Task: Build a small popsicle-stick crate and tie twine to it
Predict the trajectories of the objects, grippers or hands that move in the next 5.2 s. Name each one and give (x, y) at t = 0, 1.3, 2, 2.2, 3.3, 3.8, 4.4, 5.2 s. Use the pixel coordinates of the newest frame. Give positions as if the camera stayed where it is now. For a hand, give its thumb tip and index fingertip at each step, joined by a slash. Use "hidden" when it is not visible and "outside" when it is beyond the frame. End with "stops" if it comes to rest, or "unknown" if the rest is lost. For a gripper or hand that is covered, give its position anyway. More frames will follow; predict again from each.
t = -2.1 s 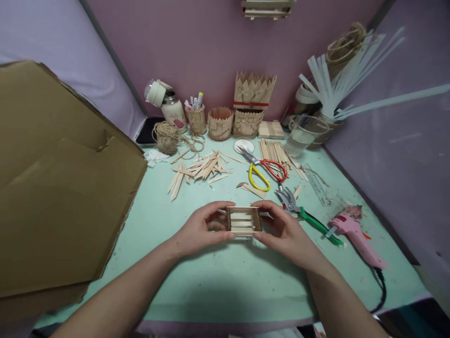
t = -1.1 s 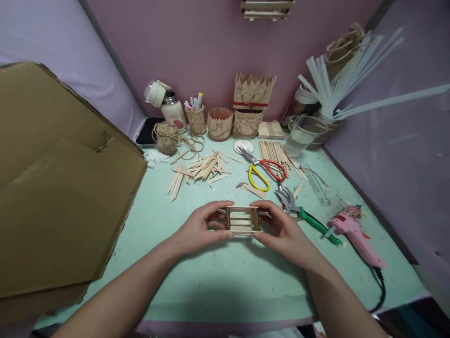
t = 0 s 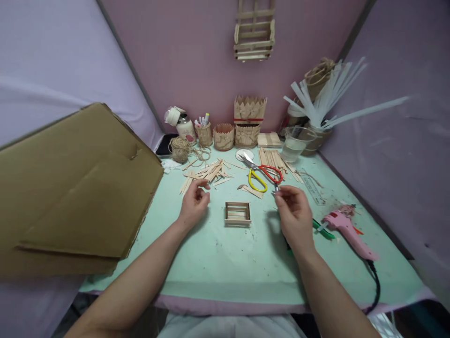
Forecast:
small popsicle-stick crate: (238, 214) (177, 169) (237, 208) stops
left hand: (210, 192)/(210, 184) (171, 171)/(180, 169) (236, 222)/(230, 191) (234, 224)/(230, 193) (232, 223)/(229, 200) (231, 225)/(230, 201) (231, 225)/(230, 201) (233, 233)/(226, 192)
right hand: (280, 195)/(280, 191) (288, 195)/(290, 191) (253, 220)/(248, 189) (249, 220)/(244, 193) (247, 218)/(243, 200) (247, 220)/(242, 200) (248, 220)/(243, 201) (248, 227)/(246, 191)

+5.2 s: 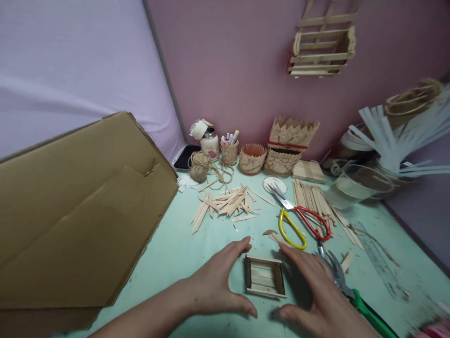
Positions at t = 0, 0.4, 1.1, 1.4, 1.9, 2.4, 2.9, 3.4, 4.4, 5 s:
ball of jute twine: (199, 169) (199, 169) (199, 169) (199, 166) (171, 148) (52, 76) (216, 273) (211, 276) (190, 276) (189, 269)
left hand: (258, 323)/(250, 238) (227, 243)/(232, 243) (204, 176)/(193, 163) (204, 176)/(195, 161) unknown
right hand: (279, 309)/(281, 247) (315, 275)/(310, 272) (314, 276)/(313, 283) (311, 276)/(312, 286) (308, 276)/(309, 285) (305, 274)/(304, 282) outside/(248, 270) (258, 290)/(249, 283) (266, 334)/(256, 326) (240, 329)/(233, 316)

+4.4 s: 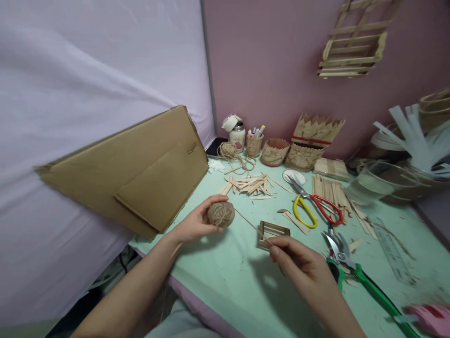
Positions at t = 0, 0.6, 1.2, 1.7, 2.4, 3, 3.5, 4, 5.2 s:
ball of jute twine: (221, 214) (218, 214) (207, 202) (207, 179) (219, 169) stops
left hand: (224, 231)/(227, 200) (218, 229)/(223, 196) (202, 192)/(215, 196) (203, 173)/(212, 172) (250, 211)/(255, 201) (257, 205)/(261, 208) (232, 187)/(234, 190) (237, 191)/(240, 194) (242, 201)/(245, 203)
right hand: (270, 249)/(264, 248) (253, 247)/(247, 244) (268, 260)/(265, 268) (282, 247)/(274, 249) (265, 230)/(259, 232) (263, 223)/(263, 225) (232, 244)/(229, 244) outside (249, 211)/(245, 212)

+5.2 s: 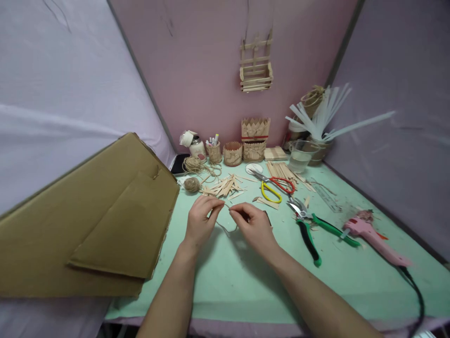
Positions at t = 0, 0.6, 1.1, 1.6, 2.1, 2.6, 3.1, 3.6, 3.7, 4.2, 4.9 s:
left hand: (222, 204)/(226, 205) (229, 207)/(227, 207) (233, 211)/(233, 209) (229, 206)/(229, 208) (233, 213)/(230, 211) (236, 215)/(228, 209) (235, 214)/(227, 206) (235, 213)/(228, 207) (234, 212)/(228, 206) (233, 211)/(228, 205) (235, 214)/(231, 212)
right hand: (232, 211)/(229, 213) (232, 211)/(229, 213) (233, 211)/(230, 215) (235, 210)/(231, 212) (234, 211)/(230, 213) (234, 211)/(232, 212) (237, 213)/(235, 213) (238, 211)/(237, 215) (237, 211)/(237, 213) (235, 210)/(236, 215) (234, 216)/(233, 223)

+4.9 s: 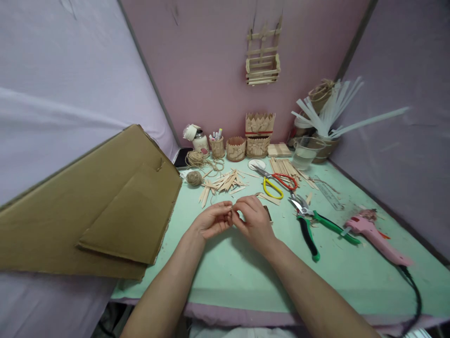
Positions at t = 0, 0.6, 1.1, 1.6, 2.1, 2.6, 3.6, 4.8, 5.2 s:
right hand: (235, 209)/(234, 216) (239, 202)/(238, 207) (244, 196)/(244, 201) (240, 201)/(239, 205) (238, 204)/(238, 208) (237, 203)/(237, 208) (238, 205)/(239, 211) (239, 201)/(239, 206) (239, 201)/(239, 207)

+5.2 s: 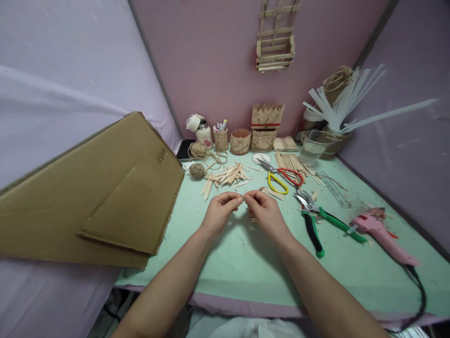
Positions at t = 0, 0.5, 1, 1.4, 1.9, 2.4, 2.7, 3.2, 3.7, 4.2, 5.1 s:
right hand: (244, 194)/(243, 200) (246, 197)/(243, 201) (246, 199)/(246, 204) (242, 199)/(244, 202) (244, 196)/(245, 201) (251, 191)/(250, 197) (252, 190)/(246, 200) (247, 194)/(249, 201) (251, 199)/(245, 192) (250, 195)/(248, 200) (247, 197)/(252, 194)

